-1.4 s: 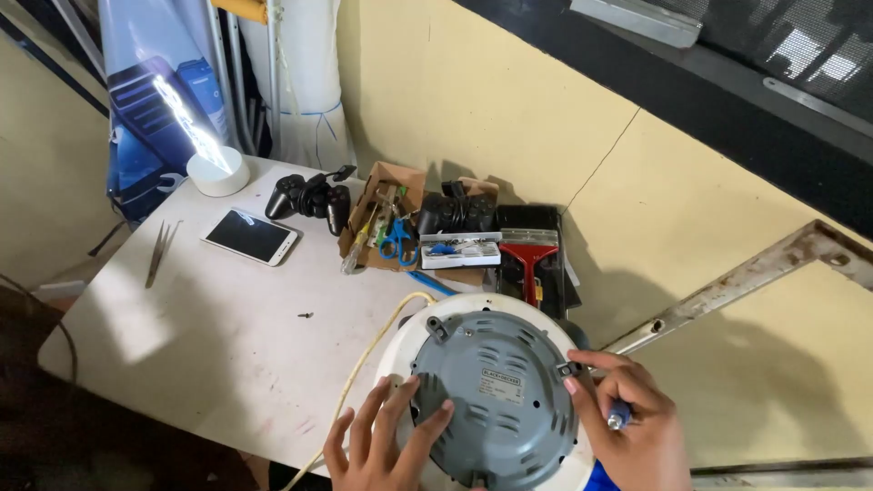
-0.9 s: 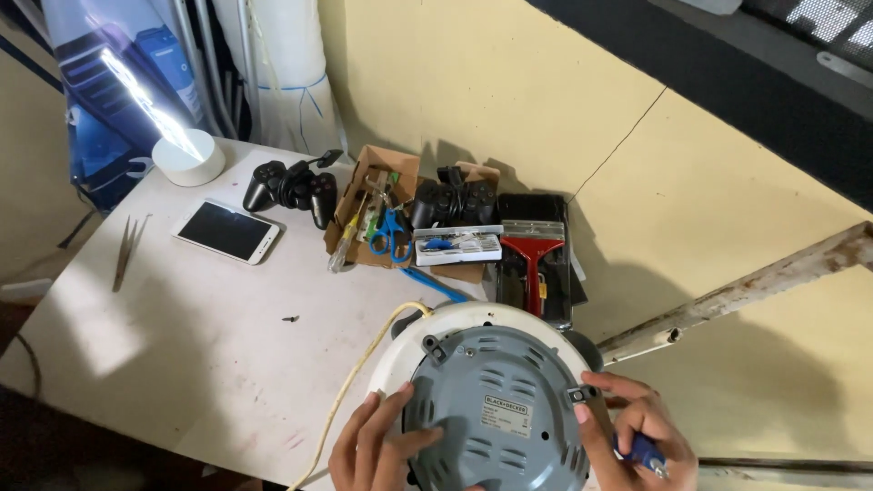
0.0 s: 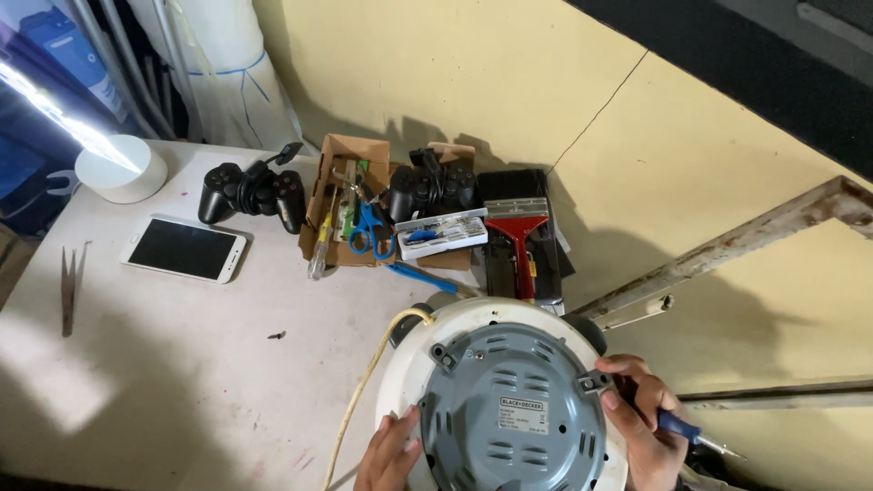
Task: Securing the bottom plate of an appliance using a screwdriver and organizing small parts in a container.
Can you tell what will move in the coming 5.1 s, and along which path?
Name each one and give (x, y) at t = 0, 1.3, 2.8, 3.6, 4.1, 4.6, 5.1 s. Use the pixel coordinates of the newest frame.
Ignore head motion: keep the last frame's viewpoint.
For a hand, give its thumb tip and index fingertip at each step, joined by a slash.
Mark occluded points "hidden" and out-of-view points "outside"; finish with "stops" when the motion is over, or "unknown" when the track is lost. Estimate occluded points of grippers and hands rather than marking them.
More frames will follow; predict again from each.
round gray metal base plate: (513, 412) (536, 458) (529, 452) (572, 473) (546, 458) (545, 465) (620, 422)
blue-handled screwdriver: (682, 430) (648, 331) hidden hidden hidden hidden hidden
left hand: (427, 476)/(420, 434) outside/(502, 457) (510, 482)/(433, 411) (525, 428)/(471, 417) (518, 465)/(465, 372) outside/(469, 432) outside
right hand: (609, 396)/(646, 427) (640, 356)/(633, 331) (602, 421)/(604, 397) (663, 414)/(659, 391) (633, 406)/(631, 389) (619, 401)/(612, 381) (640, 375)/(633, 352)

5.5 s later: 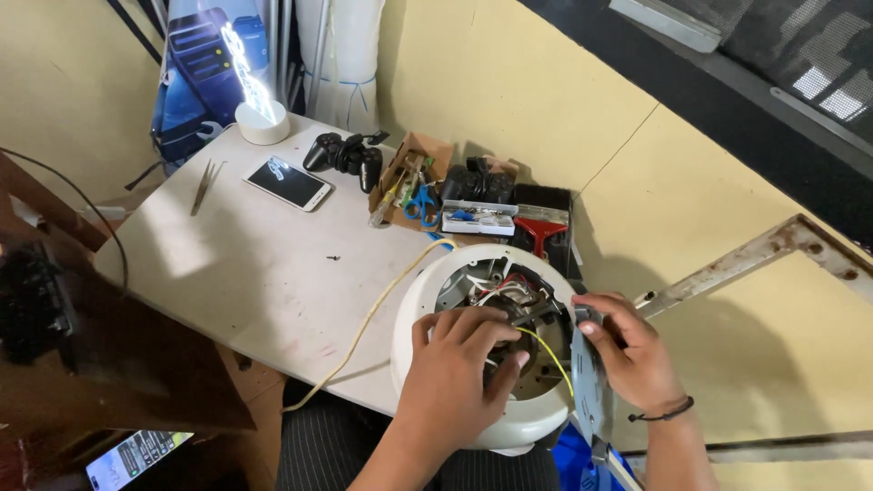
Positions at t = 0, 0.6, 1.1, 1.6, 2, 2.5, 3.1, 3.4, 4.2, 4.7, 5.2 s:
round gray metal base plate: (589, 386) (594, 339) (522, 306) (514, 281) (510, 306) (511, 314) (512, 318) (513, 319) (511, 315) (510, 319) (506, 327)
left hand: (521, 358)/(515, 338) (492, 333)/(511, 329) (502, 353)/(491, 337) (455, 331)/(463, 318) (436, 309)/(432, 283) (445, 328)/(438, 286) (461, 339)/(448, 320) (460, 337)/(448, 322) (454, 341)/(444, 323) (448, 336)/(443, 321) (436, 351)/(438, 335)
right hand: (586, 325)/(575, 302) (596, 273)/(576, 250) (503, 298)/(463, 289) (514, 306)/(454, 311) (479, 341)/(452, 332) (549, 315)/(567, 285) (564, 357)/(562, 326) (578, 368)/(567, 339) (572, 366)/(572, 342) (573, 370)/(572, 350) (568, 384)/(571, 360)

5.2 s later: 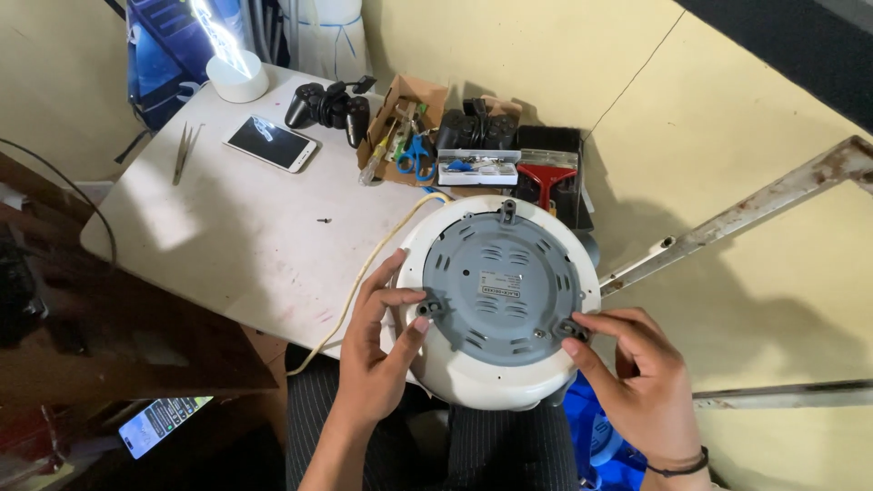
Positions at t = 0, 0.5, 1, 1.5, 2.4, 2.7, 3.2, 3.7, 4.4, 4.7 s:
round gray metal base plate: (501, 288) (504, 286) (497, 287) (516, 284) (513, 280) (503, 285) (508, 278) (509, 287) (505, 271) (504, 274)
left hand: (422, 318)/(424, 300) (420, 315)/(421, 293) (421, 319)/(410, 275) (415, 335)/(419, 298) (458, 356)/(461, 336) (466, 361)/(457, 342) (476, 377)/(426, 313) (461, 365)/(454, 342) (405, 283)/(421, 262) (387, 283)/(411, 258)
right hand: (571, 345)/(574, 320) (587, 355)/(589, 312) (550, 376)/(541, 361) (517, 382)/(516, 349) (589, 294)/(591, 272) (581, 289)/(580, 271) (586, 302)/(592, 275) (594, 300)/(587, 277) (567, 338)/(566, 312) (557, 349)/(561, 327)

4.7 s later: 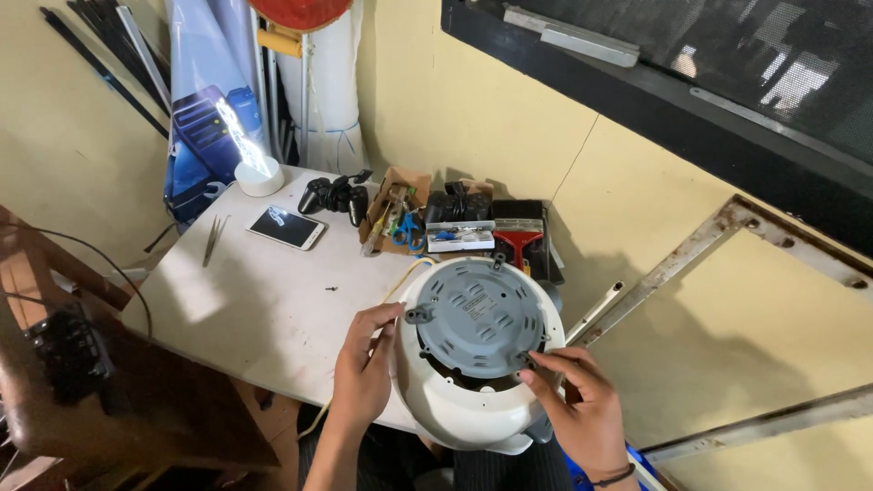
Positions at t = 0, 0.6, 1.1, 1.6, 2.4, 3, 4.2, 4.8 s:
left hand: (385, 329)/(404, 308) (406, 325)/(413, 313) (405, 323)/(410, 311) (408, 322)/(409, 313) (408, 323)/(415, 312) (397, 323)/(402, 305) (424, 320)/(412, 304) (418, 321)/(413, 310)
right hand: (528, 376)/(530, 358) (529, 386)/(530, 371) (524, 389)/(527, 370) (528, 392)/(525, 375) (528, 395)/(526, 377) (544, 379)/(545, 358) (512, 299)/(511, 282) (512, 297)/(508, 285)

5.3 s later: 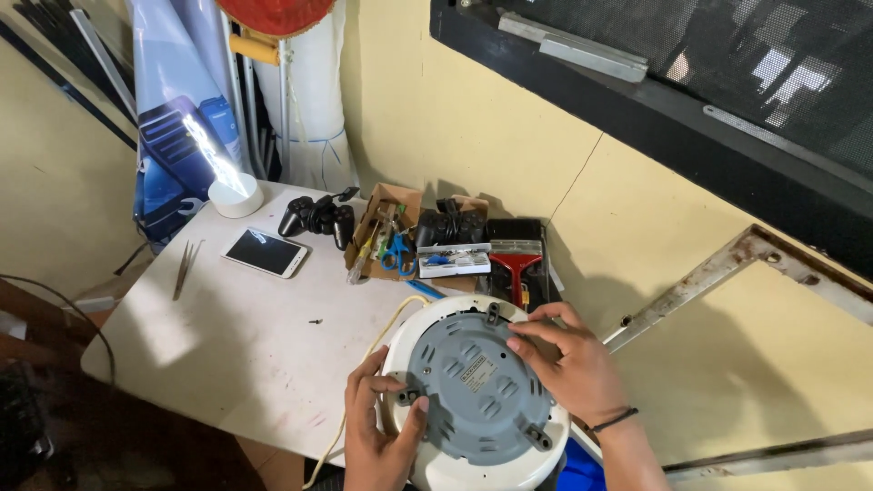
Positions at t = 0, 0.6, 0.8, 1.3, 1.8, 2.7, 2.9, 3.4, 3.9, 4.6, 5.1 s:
left hand: (419, 401)/(406, 393) (422, 404)/(398, 386) (421, 406)/(389, 380) (420, 411)/(393, 384) (422, 417)/(395, 388) (413, 416)/(396, 388) (412, 419)/(396, 389) (443, 445)/(415, 391) (436, 397)/(410, 365) (400, 382)/(421, 381) (406, 382)/(397, 351)
right hand: (514, 344)/(509, 333) (509, 338)/(514, 326) (515, 341)/(516, 329) (528, 380)/(522, 343) (517, 345)/(503, 326) (546, 362)/(539, 348) (542, 361)/(533, 346) (547, 358)/(540, 343) (556, 344)/(554, 340) (577, 353)/(592, 339) (580, 377)/(604, 370)

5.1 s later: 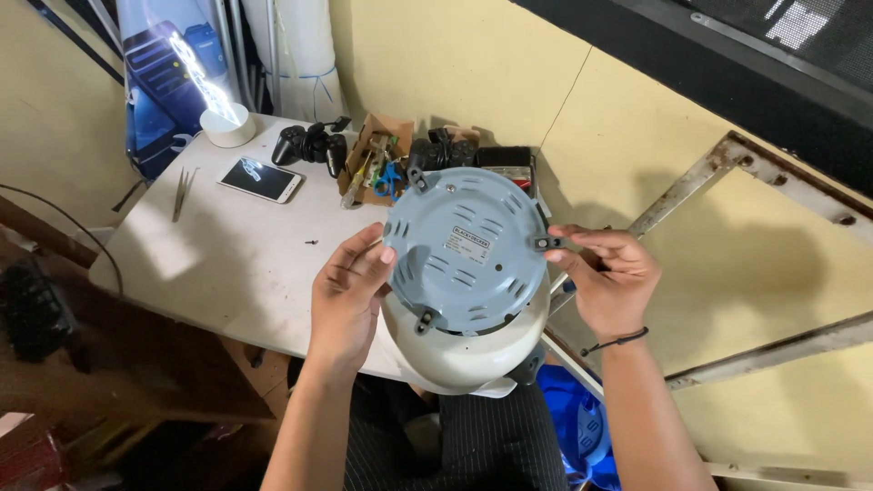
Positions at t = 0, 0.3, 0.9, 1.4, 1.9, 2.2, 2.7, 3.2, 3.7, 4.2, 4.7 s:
round gray metal base plate: (467, 250) (461, 244) (463, 268) (466, 276) (463, 278) (460, 271) (462, 274) (461, 273) (469, 275) (462, 273) (459, 275)
left hand: (388, 254)/(380, 235) (398, 246)/(384, 219) (411, 261)/(414, 243) (415, 269)/(415, 249) (419, 280)/(411, 254) (418, 274)/(409, 252) (421, 279)/(418, 259) (430, 278)/(405, 242) (447, 308)/(397, 254) (475, 333)/(380, 247) (445, 313)/(380, 254)
right hand: (548, 252)/(570, 244) (534, 277)/(558, 273) (519, 309)/(543, 301) (518, 312)/(541, 303) (526, 310)/(532, 301) (527, 298)/(531, 288) (528, 305)/(530, 293) (530, 293)/(531, 280) (524, 247)/(520, 235) (489, 235)/(496, 213) (496, 248)/(504, 212)

